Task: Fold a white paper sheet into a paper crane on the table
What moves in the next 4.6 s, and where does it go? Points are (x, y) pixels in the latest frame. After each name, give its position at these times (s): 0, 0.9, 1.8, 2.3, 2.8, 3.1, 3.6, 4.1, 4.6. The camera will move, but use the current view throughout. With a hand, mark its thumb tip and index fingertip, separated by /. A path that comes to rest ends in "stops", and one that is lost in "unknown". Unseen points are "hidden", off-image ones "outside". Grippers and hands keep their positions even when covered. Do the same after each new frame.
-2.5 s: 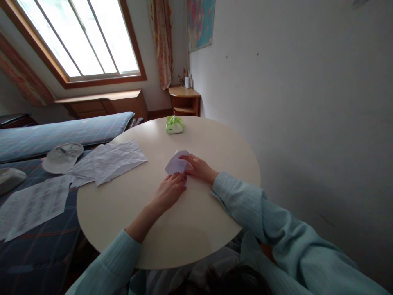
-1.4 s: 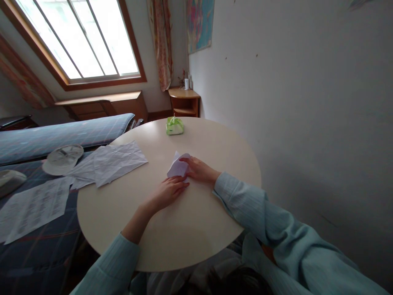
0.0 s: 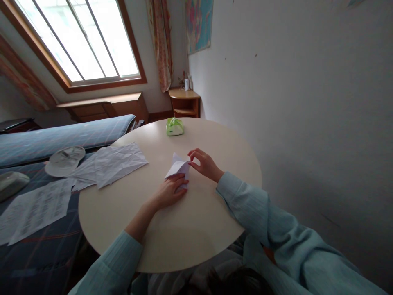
left hand: (185, 190)/(188, 183) (184, 191)/(187, 184) (184, 179)/(184, 178) (185, 175)/(185, 175) (185, 173)/(185, 177) (181, 171)/(183, 172) (181, 172)/(181, 172) (180, 173)/(180, 173) (186, 174)/(184, 170)
right hand: (189, 164)/(190, 163) (184, 178)/(190, 169) (183, 181)/(189, 174) (181, 182)/(189, 175) (180, 182)/(189, 174) (181, 183)/(189, 174) (182, 183)/(188, 174) (185, 176)/(188, 172) (179, 182)/(187, 173)

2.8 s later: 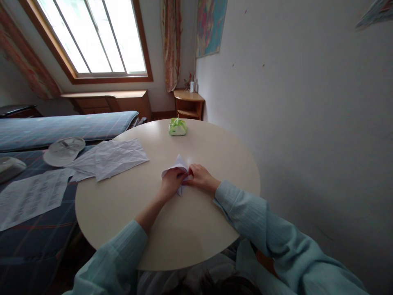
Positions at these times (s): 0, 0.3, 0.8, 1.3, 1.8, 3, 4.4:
partly folded white origami paper: (179, 166) (182, 166) (180, 167) (180, 168) (180, 169) (182, 170) (178, 184)
left hand: (186, 174)/(186, 178) (183, 172)/(184, 173) (182, 172)/(181, 173) (181, 173)/(181, 173) (187, 175)/(185, 171) (181, 181)/(182, 172) (177, 162)/(175, 161)

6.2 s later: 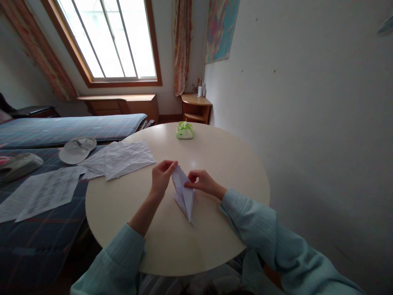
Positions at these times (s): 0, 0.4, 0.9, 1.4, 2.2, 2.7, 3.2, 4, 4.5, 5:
left hand: (178, 162)/(177, 165) (179, 163)/(178, 166) (186, 173)/(189, 174) (188, 179)/(190, 180) (184, 169)/(184, 171) (185, 168)/(185, 170) (186, 184)/(186, 184) stops
right hand: (184, 186)/(189, 185) (184, 186)/(190, 186) (188, 178)/(193, 179) (190, 179)/(191, 182) (187, 190)/(192, 190) (187, 189)/(192, 190) (190, 183)/(191, 185) stops

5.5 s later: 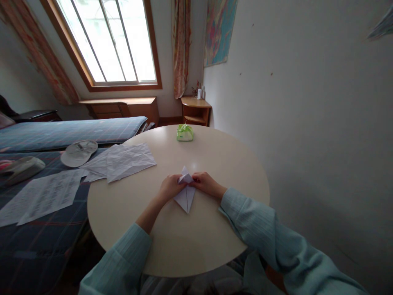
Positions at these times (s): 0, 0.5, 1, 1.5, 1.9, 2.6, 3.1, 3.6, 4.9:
left hand: (187, 183)/(185, 186) (186, 182)/(184, 186) (188, 178)/(187, 179) (184, 170)/(184, 171) (185, 171)/(185, 173) (184, 170)/(186, 172) (186, 184)/(186, 183) stops

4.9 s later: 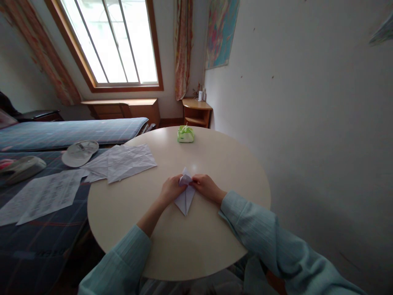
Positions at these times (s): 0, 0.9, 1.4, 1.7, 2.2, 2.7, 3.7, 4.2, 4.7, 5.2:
partly folded white origami paper: (185, 193) (185, 193) (185, 193) (185, 193) (185, 193) (188, 182) (189, 174) stops
left hand: (185, 185)/(186, 184) (186, 185)/(186, 184) (186, 185)/(186, 184) (187, 184)/(186, 184) (185, 185)/(185, 184) (182, 175)/(182, 166) (191, 189)/(197, 185) (193, 189)/(197, 183) stops
right hand: (190, 184)/(192, 187) (188, 186)/(193, 188) (189, 186)/(193, 189) (189, 186)/(192, 189) (189, 184)/(191, 187) (194, 179)/(196, 182) (197, 178)/(196, 177) (198, 176)/(197, 175) stops

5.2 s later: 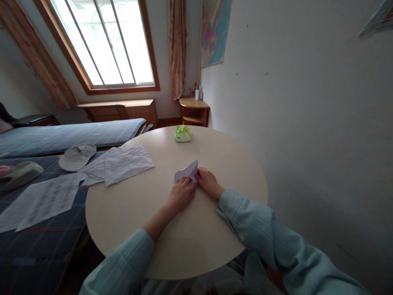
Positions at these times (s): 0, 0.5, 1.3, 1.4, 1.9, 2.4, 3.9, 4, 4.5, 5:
right hand: (197, 174)/(195, 174) (197, 174)/(195, 174) (197, 174)/(196, 175) (197, 175)/(196, 175) (197, 174)/(195, 175) (197, 174)/(196, 174) (203, 163)/(201, 168) (202, 165)/(200, 166) (194, 178)/(198, 165) (200, 167)/(200, 172)

